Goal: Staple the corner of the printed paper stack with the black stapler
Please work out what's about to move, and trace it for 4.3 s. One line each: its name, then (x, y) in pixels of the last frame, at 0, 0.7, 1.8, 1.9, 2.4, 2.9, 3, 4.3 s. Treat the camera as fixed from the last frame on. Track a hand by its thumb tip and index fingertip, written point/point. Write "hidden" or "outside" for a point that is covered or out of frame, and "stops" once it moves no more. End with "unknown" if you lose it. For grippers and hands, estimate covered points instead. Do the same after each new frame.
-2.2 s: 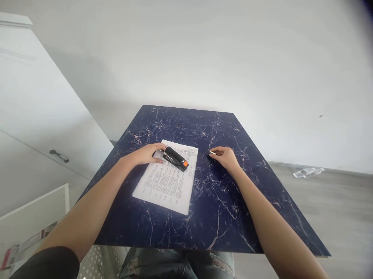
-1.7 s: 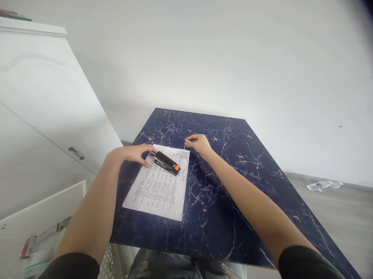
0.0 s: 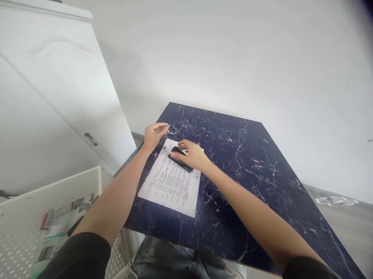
black stapler with orange button: (181, 159) (228, 173) (228, 172) (228, 172) (228, 173) (224, 175) (224, 176) (260, 170)
printed paper stack: (173, 180) (173, 180) (173, 180) (173, 180) (173, 180) (173, 180) (173, 180) (212, 185)
small strip of staples: (171, 132) (213, 167) (213, 167) (213, 167) (213, 167) hidden hidden hidden
left hand: (170, 128)/(169, 125) (214, 165)/(215, 160) (213, 169)/(217, 166) (214, 169)/(216, 167) (208, 168)/(219, 164) (213, 173)/(223, 170) (214, 173)/(223, 171) (207, 155)/(211, 156)
right hand: (172, 153)/(176, 143) (230, 181)/(224, 169) (231, 175)/(226, 168) (231, 175)/(226, 168) (231, 180)/(226, 167) (228, 182)/(226, 173) (228, 182)/(225, 174) (260, 173)/(254, 165)

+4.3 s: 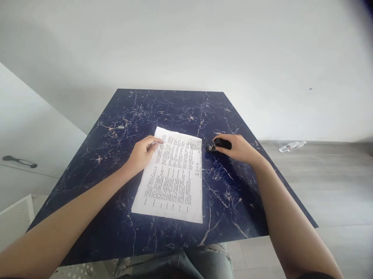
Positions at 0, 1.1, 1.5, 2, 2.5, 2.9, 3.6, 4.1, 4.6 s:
black stapler with orange button: (219, 145) (210, 145) (206, 145) (207, 145) (207, 145) (206, 145) (204, 146) (202, 147) (208, 145)
printed paper stack: (173, 175) (184, 179) (183, 179) (182, 181) (184, 179) (184, 179) (183, 179) (183, 178) (182, 176)
left hand: (158, 145)/(164, 145) (170, 158)/(172, 146) (170, 158)/(173, 147) (169, 159)/(171, 150) (170, 159)/(172, 149) (172, 159)/(173, 149) (172, 159)/(173, 149) (172, 159)/(173, 149) (168, 157)/(171, 148)
right hand: (217, 148)/(212, 142) (204, 144)/(201, 141) (208, 136)/(203, 142) (211, 136)/(211, 147) (211, 136)/(210, 147) (209, 136)/(209, 147) (207, 137)/(209, 149) (204, 140)/(202, 142) (205, 145)/(203, 140)

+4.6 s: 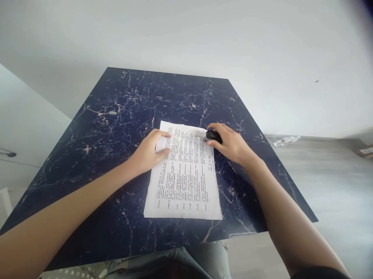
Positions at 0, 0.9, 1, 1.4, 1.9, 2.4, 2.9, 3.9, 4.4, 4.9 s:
black stapler with orange button: (213, 136) (185, 146) (184, 148) (190, 150) (189, 149) (193, 143) (186, 144) (183, 146) stops
printed paper stack: (184, 170) (185, 163) stops
small strip of staples: hidden hidden hidden hidden hidden hidden hidden hidden (208, 125) (234, 124)
left hand: (168, 149)/(171, 139) (177, 166)/(173, 139) (177, 166)/(172, 139) (175, 166)/(174, 137) (143, 121)/(167, 126) (144, 119)/(167, 123) (162, 135)/(172, 135) (180, 166)/(171, 151) (135, 120)/(138, 121) (113, 121)/(119, 116)
right hand: (209, 137)/(207, 131) (188, 151)/(183, 142) (185, 152)/(179, 143) (206, 140)/(198, 136) (203, 145)/(195, 144) (195, 148)/(192, 142) (197, 156)/(181, 156) (186, 166)/(177, 159) (214, 133)/(212, 128) (232, 125)/(234, 120)

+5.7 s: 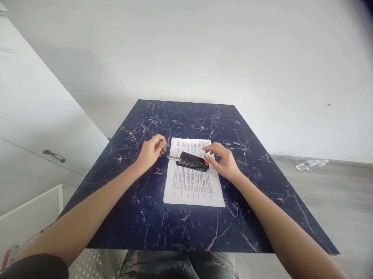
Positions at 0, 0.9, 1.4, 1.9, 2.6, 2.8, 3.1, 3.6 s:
silver strip of staples: (167, 144) (175, 158) (175, 158) (175, 158) hidden hidden hidden (168, 144)
left hand: (166, 142)/(165, 145) (173, 160)/(178, 158) (173, 160)/(179, 159) (173, 160)/(179, 157) (167, 160)/(177, 153) (174, 162)/(182, 156) (179, 160)/(185, 158) (169, 146)/(169, 145)
right hand: (205, 156)/(202, 151) (197, 166)/(194, 161) (197, 166)/(194, 161) (197, 166)/(194, 161) (199, 170)/(194, 158) (198, 170)/(194, 157) (197, 170)/(193, 156) (204, 175)/(200, 162)

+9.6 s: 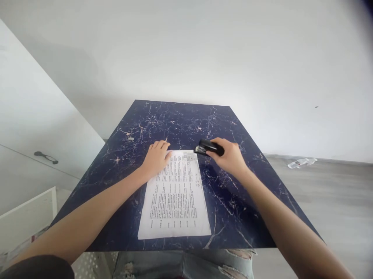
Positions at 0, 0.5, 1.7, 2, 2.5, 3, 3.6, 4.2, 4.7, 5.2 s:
black stapler with orange button: (210, 148) (212, 153) (211, 158) (207, 158) (202, 158) (201, 158) (199, 159) (208, 154) (221, 149) (180, 178)
printed paper stack: (176, 193) (176, 194) (178, 194) (178, 193) (177, 194) (177, 194) (176, 193) (177, 194) (178, 194) (189, 191)
left hand: (170, 150)/(170, 147) (172, 154)/(173, 153) (174, 152)/(175, 153) (174, 152)/(175, 153) (174, 152)/(175, 154) (174, 152)/(175, 154) (174, 153)/(175, 154) (174, 153)/(176, 152) (175, 158)/(178, 160) (176, 158)/(184, 154)
right hand: (208, 153)/(206, 147) (212, 156)/(210, 150) (209, 159)/(205, 153) (208, 158)/(202, 153) (206, 159)/(199, 154) (206, 159)/(198, 155) (204, 160)/(196, 158) (212, 154)/(206, 149) (223, 153)/(220, 146) (186, 180)/(179, 172)

